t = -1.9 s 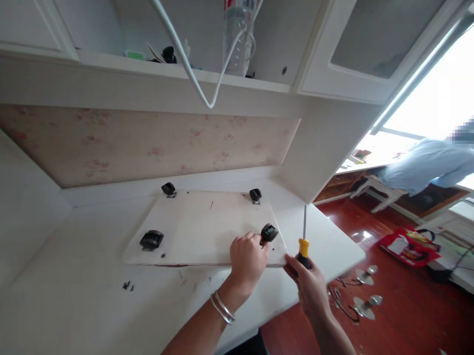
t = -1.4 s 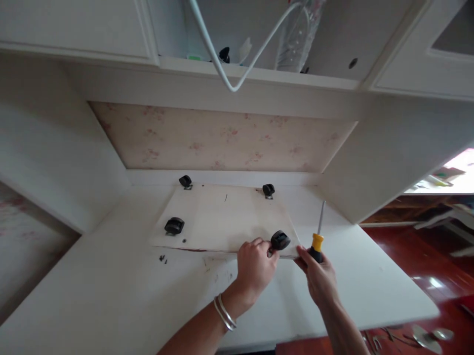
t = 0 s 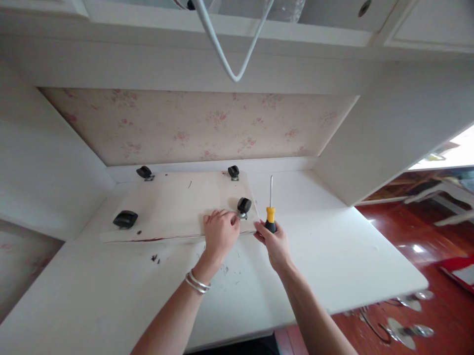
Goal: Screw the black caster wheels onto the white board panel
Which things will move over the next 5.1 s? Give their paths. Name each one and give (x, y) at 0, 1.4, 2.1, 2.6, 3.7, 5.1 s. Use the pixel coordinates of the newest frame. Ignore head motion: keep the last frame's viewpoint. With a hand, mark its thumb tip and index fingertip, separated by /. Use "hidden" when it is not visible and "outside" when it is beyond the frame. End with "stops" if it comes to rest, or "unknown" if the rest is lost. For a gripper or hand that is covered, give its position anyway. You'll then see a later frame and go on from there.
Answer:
yellow and black screwdriver: (270, 213) (276, 231) (281, 227) (276, 226) (274, 223) (274, 228)
right hand: (256, 221)/(260, 222) (281, 236)/(279, 231) (286, 233)/(286, 228) (282, 232)/(280, 228) (279, 227)/(276, 223) (281, 233)/(277, 229)

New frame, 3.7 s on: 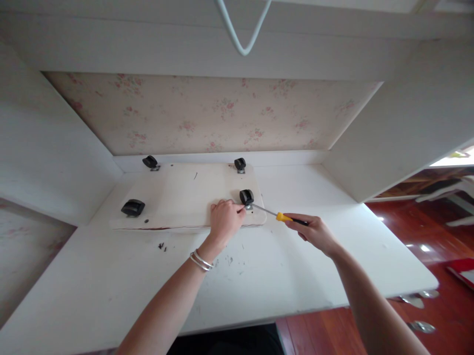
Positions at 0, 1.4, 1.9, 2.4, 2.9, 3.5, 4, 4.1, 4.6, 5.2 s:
yellow and black screwdriver: (281, 217) (281, 222) (284, 223) (298, 224) (304, 232) (312, 242) (314, 245) (315, 246) (311, 253) (254, 285)
left hand: (244, 209)/(245, 210) (244, 213)/(245, 216) (235, 220)/(239, 222) (169, 256)/(174, 251) (149, 252)/(158, 248) (152, 252)/(157, 254) (151, 253)/(153, 253) (150, 255)/(152, 255) (162, 252)/(163, 257) (181, 250)/(180, 259)
right hand: (286, 221)/(283, 217) (288, 227)/(284, 223) (290, 228)/(286, 223) (303, 232)/(302, 226) unknown

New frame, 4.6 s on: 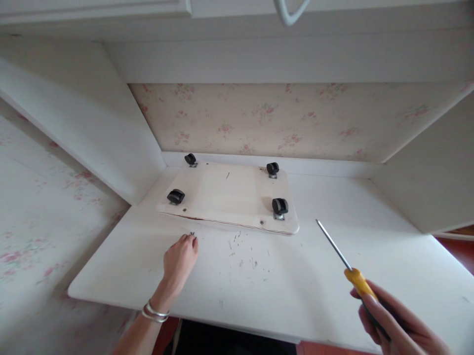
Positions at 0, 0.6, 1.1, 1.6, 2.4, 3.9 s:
yellow and black screwdriver: (355, 277) (283, 293) (271, 284) (270, 282) (272, 278) (337, 254)
small dark screw: hidden (216, 240) (233, 236) (233, 234) (237, 230) (283, 219)
left hand: (195, 239)/(195, 244) (216, 240)/(214, 248) (232, 238)/(230, 242) (232, 236)/(224, 252) (241, 233)/(234, 247) (257, 246)/(257, 253)
right hand: (365, 301)/(360, 282) (293, 309)/(284, 296) (278, 301)/(272, 286) (278, 295)/(272, 283) (279, 298)/(278, 279) (350, 267)/(352, 262)

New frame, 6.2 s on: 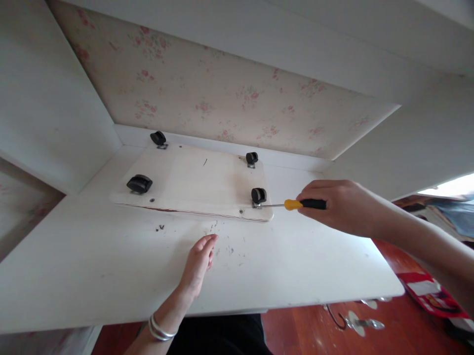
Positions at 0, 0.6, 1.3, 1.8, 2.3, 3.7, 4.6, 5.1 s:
yellow and black screwdriver: hidden (276, 194) (270, 186) (272, 184) (274, 186) stops
left hand: (217, 237)/(219, 238) (224, 232)/(225, 231) (222, 225)/(223, 220) (220, 226)/(220, 222) stops

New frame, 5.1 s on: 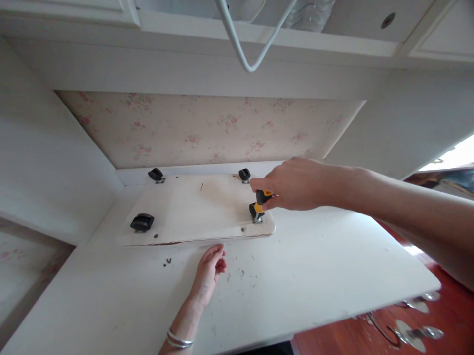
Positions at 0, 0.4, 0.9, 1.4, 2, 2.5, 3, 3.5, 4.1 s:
yellow and black screwdriver: (259, 206) (259, 207) (258, 207) (260, 208) (260, 205) (258, 207) (259, 208) (260, 209) (263, 218)
left hand: (224, 250)/(224, 248) (224, 250)/(223, 248) (224, 251)/(224, 249) (224, 251)/(223, 249) (224, 252)/(224, 250) (225, 253)/(225, 251) (225, 253)/(225, 253) (225, 256)/(225, 253) (227, 264)/(228, 260)
right hand: (260, 205)/(257, 191) (262, 204)/(256, 189) (262, 206)/(257, 192) (264, 204)/(260, 191) (259, 207)/(261, 190) (265, 204)/(259, 188) (261, 211)/(253, 190) (249, 206)/(265, 190) (252, 205)/(268, 190)

